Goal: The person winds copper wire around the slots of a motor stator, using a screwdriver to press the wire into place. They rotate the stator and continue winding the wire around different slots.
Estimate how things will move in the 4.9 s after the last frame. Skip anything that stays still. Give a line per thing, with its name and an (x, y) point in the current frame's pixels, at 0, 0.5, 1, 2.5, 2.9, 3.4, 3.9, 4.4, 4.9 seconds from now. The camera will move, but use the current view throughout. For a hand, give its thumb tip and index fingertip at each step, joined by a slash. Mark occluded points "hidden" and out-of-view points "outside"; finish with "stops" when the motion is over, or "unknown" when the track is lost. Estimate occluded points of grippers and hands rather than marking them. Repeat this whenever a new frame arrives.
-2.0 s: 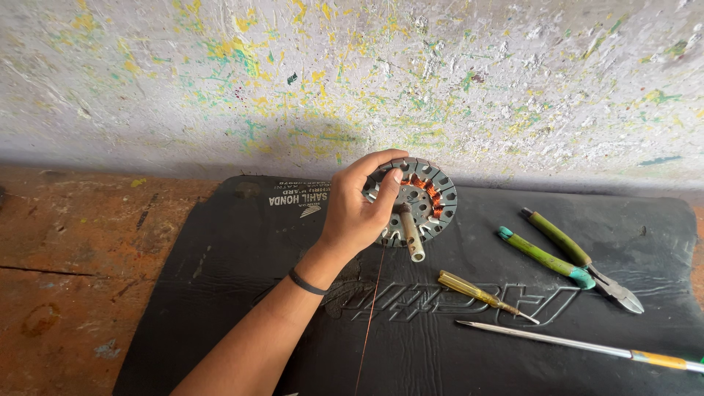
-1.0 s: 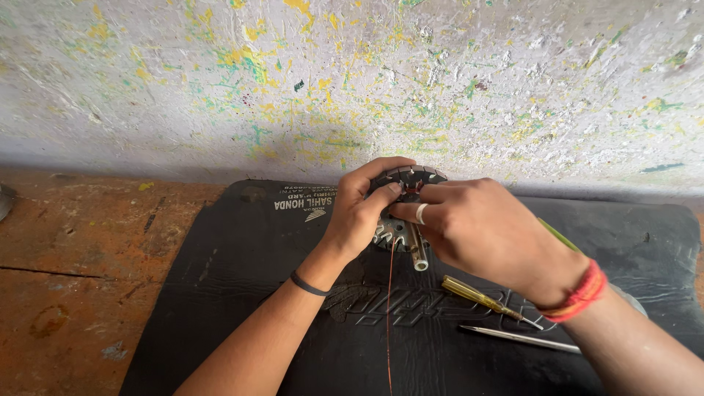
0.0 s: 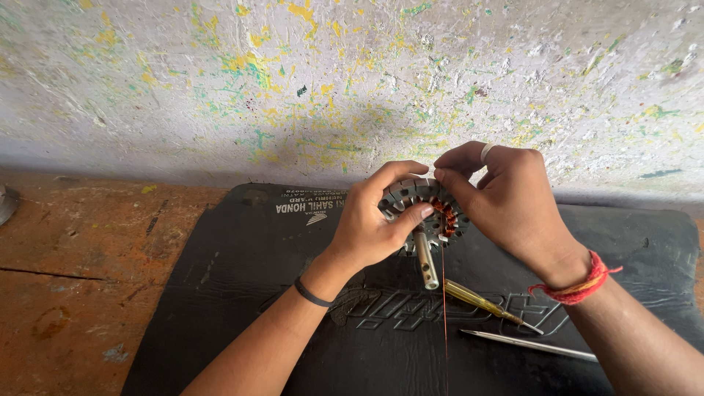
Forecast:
round metal motor stator with shaft: (422, 217) (434, 219) (439, 217) (431, 216) (431, 216) (423, 218) (427, 214) stops
thin copper wire strand: (444, 297) (441, 303) (440, 298) (407, 303) (396, 302) (443, 302) (450, 297) (436, 286) (488, 304)
left hand: (432, 207)/(426, 169) (438, 208)/(428, 179) (447, 226)/(421, 226) (415, 230)/(417, 230) (411, 232)/(407, 235) (405, 306)/(424, 316) outside (426, 181)/(446, 214) (476, 257)/(433, 269)
right hand: (444, 177)/(441, 167) (442, 175)/(443, 177) (449, 183)/(435, 180) (433, 211)/(433, 179) (443, 210)/(442, 171) (432, 213)/(424, 189) (444, 210)/(435, 203) (450, 206)/(448, 191) (440, 220)/(449, 199)

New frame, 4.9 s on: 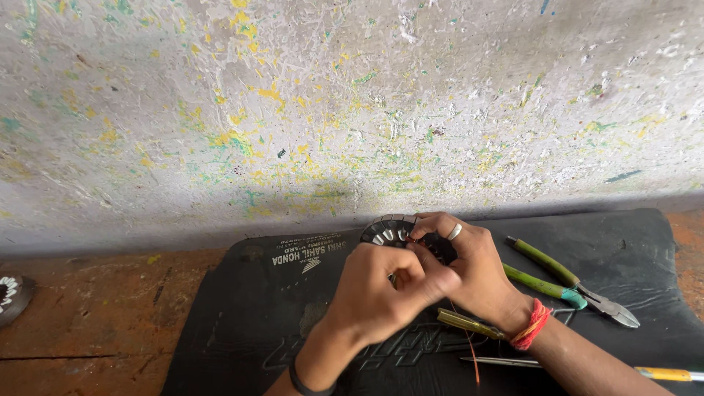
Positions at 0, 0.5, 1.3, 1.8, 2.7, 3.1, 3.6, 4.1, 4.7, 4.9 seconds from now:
thin copper wire strand: (464, 328) (403, 321) (402, 315) (400, 320) (393, 332) (379, 336) (381, 353) (377, 340) (381, 349) (373, 344)
left hand: (446, 285)/(412, 301) (407, 230)/(405, 237) (393, 235)/(392, 232) (394, 249)/(396, 238) (388, 252)/(389, 254) (388, 261)/(388, 266) (395, 263)/(393, 269) (397, 266)/(393, 274) (398, 271)/(395, 278) (391, 279)/(402, 278)
right hand: (415, 252)/(418, 232) (409, 256)/(425, 213) (406, 261)/(411, 225) (418, 245)/(413, 230) (414, 251)/(407, 238) (411, 248)/(423, 206) (414, 243)/(415, 234) (412, 247)/(415, 230) (416, 245)/(421, 238) (420, 236)/(425, 224)

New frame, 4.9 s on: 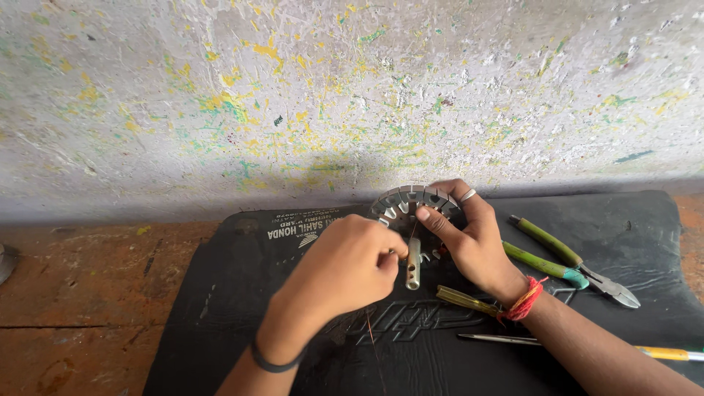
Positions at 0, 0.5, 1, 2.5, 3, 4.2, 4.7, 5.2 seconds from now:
thin copper wire strand: (370, 321) (386, 322) (412, 308) (407, 307) (405, 311) (378, 317) (372, 309) (408, 306)
left hand: (391, 256)/(402, 255) (410, 281)/(422, 283) (404, 201)/(409, 230) (397, 217)/(399, 213) (386, 228)/(390, 231) (389, 231)/(392, 233) (381, 260)/(388, 262) (405, 216)/(415, 224)
right hand: (421, 213)/(427, 201) (428, 230)/(425, 223) (418, 232)/(440, 194) (428, 215)/(416, 200) (427, 218)/(415, 199) (407, 226)/(407, 226) (417, 216)/(428, 184) (418, 220)/(417, 215)

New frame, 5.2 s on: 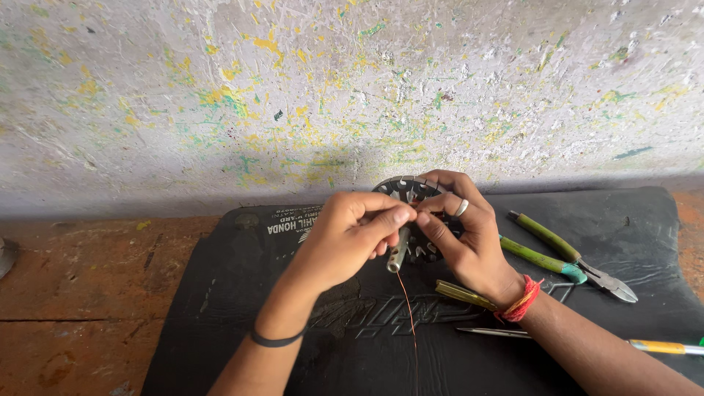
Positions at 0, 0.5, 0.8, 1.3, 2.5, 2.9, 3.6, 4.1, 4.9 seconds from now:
thin copper wire strand: (408, 303) (407, 294) (413, 293) (408, 302) (381, 311) (378, 312) (397, 310) (417, 294) (407, 283)
left hand: (406, 212)/(416, 220) (404, 198)/(401, 209) (404, 206)/(396, 206) (393, 199)/(388, 200) (387, 223)/(390, 220) (382, 232)/(392, 235) (406, 285)/(410, 285) (408, 205)/(405, 208) (403, 204)/(405, 201)
right hand: (419, 216)/(418, 211) (411, 222)/(416, 202) (413, 220)/(418, 191) (410, 223)/(410, 201) (411, 223)/(414, 204) (412, 220)/(411, 203) (415, 221)/(410, 207) (418, 215)/(438, 184) (406, 231)/(413, 193)

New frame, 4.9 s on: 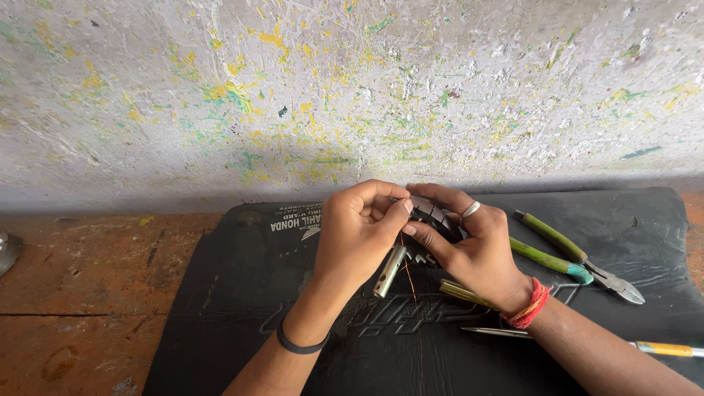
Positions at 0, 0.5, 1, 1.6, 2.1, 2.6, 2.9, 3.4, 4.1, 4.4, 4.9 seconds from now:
round metal motor stator with shaft: (416, 230) (411, 227) (419, 219) (414, 224) (421, 217) (416, 220) (416, 225) stops
thin copper wire strand: (410, 282) (399, 298) (389, 292) (389, 313) (385, 310) (415, 301) (420, 300) (420, 298) (414, 303) (411, 304) (401, 305)
left hand: (408, 201)/(410, 199) (399, 212)/(393, 213) (393, 237)/(396, 238) (389, 248)/(398, 253) (389, 273)/(394, 267) (403, 212)/(408, 215) (406, 200)/(404, 201) (407, 203)/(404, 206) (402, 209)/(399, 206) (395, 216)/(393, 213) (394, 229)/(391, 227)
right hand: (410, 229)/(418, 191) (408, 231)/(409, 209) (419, 214)/(423, 216) (413, 220)/(410, 205) (417, 220)/(424, 177) (419, 218)/(411, 204) (418, 219)/(442, 190) (416, 220)/(421, 189) (410, 229)/(406, 209) (410, 237)/(409, 205) (410, 233)/(413, 208)

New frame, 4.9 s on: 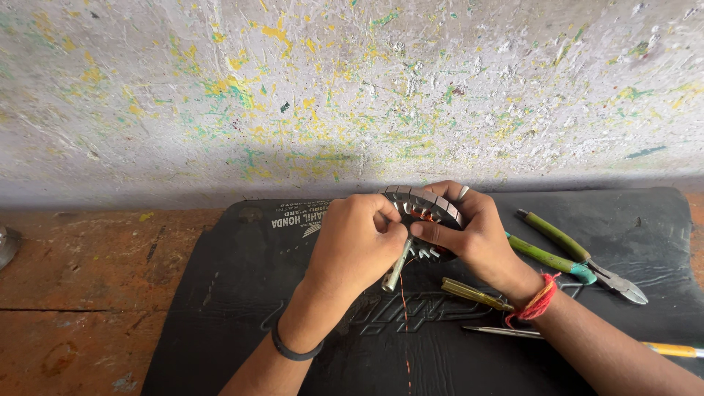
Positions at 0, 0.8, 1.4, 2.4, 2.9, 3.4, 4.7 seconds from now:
thin copper wire strand: (404, 303) (405, 309) (424, 303) (374, 310) (379, 310) (373, 312) (372, 311)
left hand: (398, 226)/(395, 224) (404, 250)/(408, 252) (421, 279)/(429, 284) (409, 196)/(407, 225) (402, 201)/(409, 222) (397, 204)/(395, 215) (407, 216)/(404, 223)
right hand: (414, 230)/(417, 204) (417, 223)/(422, 200) (416, 220)/(422, 196) (414, 230)/(425, 192) (430, 215)/(433, 189) (422, 219)/(421, 194) (423, 221)/(421, 193)

